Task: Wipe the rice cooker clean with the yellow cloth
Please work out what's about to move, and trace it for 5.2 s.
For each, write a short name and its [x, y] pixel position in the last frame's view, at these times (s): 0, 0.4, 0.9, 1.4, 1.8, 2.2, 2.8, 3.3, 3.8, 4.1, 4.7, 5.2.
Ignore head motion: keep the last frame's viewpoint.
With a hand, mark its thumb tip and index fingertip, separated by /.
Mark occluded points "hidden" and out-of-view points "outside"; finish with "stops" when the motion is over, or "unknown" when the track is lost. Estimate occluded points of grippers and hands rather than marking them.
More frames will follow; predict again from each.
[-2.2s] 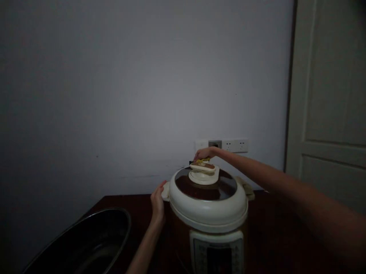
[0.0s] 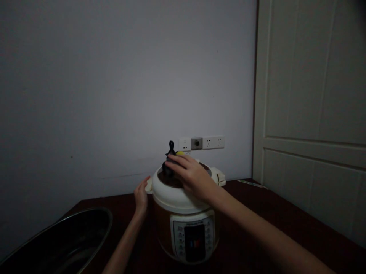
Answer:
yellow cloth with black trim: [172, 161] [172, 161] [188, 160] [173, 161] [185, 158] [196, 164] [204, 159] [192, 157] [201, 156] [198, 155] [192, 153] [182, 153]
right hand: [179, 176]/[165, 165] [170, 162]/[168, 158] [191, 165]/[184, 156] [170, 161]/[167, 159] [189, 166]/[181, 157] [198, 147]/[193, 141] [213, 183]/[211, 171] [215, 184]/[212, 171] [215, 185]/[212, 171] stops

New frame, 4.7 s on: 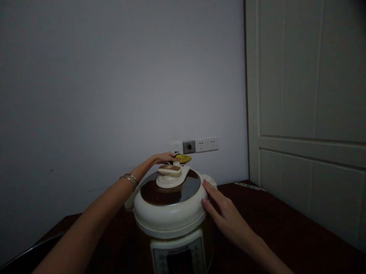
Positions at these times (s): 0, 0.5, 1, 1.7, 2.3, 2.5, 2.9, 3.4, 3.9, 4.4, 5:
yellow cloth with black trim: [182, 159] [170, 161] [164, 166] [153, 177] [167, 177] [159, 162] [169, 169] [165, 168] [165, 167] [169, 166] [169, 167]
left hand: [181, 162]/[180, 163] [167, 167]/[167, 170] [162, 173]/[159, 178] [161, 182]/[159, 186] [158, 186]/[165, 170] [159, 172]/[164, 157] [174, 164]/[172, 165] [177, 174]/[180, 165] [171, 159]/[172, 166] [177, 160]/[175, 169] [176, 160]/[175, 168]

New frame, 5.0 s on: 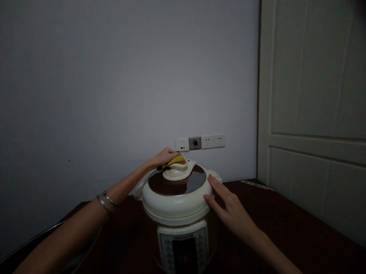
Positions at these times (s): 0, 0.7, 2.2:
yellow cloth with black trim: [175, 161] [170, 177] [126, 201]
left hand: [182, 155]/[181, 162] [177, 178]/[179, 167] [123, 191]/[131, 187]
right hand: [206, 198]/[206, 178] [207, 196]/[206, 179] [228, 238]/[213, 217]

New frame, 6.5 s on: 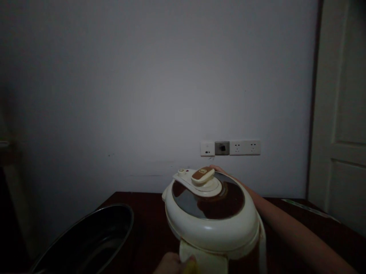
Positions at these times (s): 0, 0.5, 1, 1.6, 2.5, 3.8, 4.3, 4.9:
yellow cloth with black trim: hidden hidden outside [198, 198] [209, 197] [200, 239] [207, 239] [232, 253]

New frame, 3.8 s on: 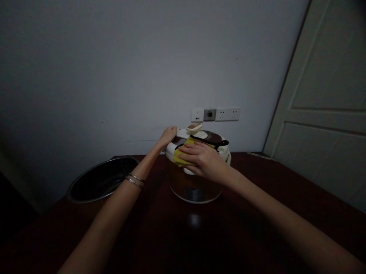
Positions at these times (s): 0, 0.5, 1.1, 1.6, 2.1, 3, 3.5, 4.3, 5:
yellow cloth with black trim: [192, 152] [196, 151] [210, 153] [175, 142] [205, 172] [194, 171] [209, 172] [221, 171] [223, 165]
left hand: [176, 128]/[178, 134] [175, 129]/[178, 134] [165, 135]/[168, 139] unknown
right hand: [185, 166]/[177, 158] [190, 166]/[181, 161] [207, 168]/[196, 160] [165, 154]/[164, 153] [208, 180]/[196, 171] [192, 179]/[182, 173] [218, 179]/[201, 174] [231, 177]/[213, 169] [227, 176]/[222, 166]

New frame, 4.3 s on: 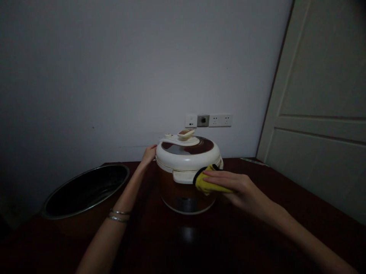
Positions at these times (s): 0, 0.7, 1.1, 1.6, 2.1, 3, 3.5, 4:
yellow cloth with black trim: [210, 180] [214, 173] [215, 176] [214, 175] [217, 155] [164, 134] [174, 138] [179, 141]
right hand: [221, 187]/[202, 178] [219, 185]/[213, 175] [220, 186]/[212, 175] [213, 185]/[212, 171] [214, 157]/[214, 142] [220, 151]/[215, 150] [220, 152]/[212, 154] [220, 152]/[211, 155]

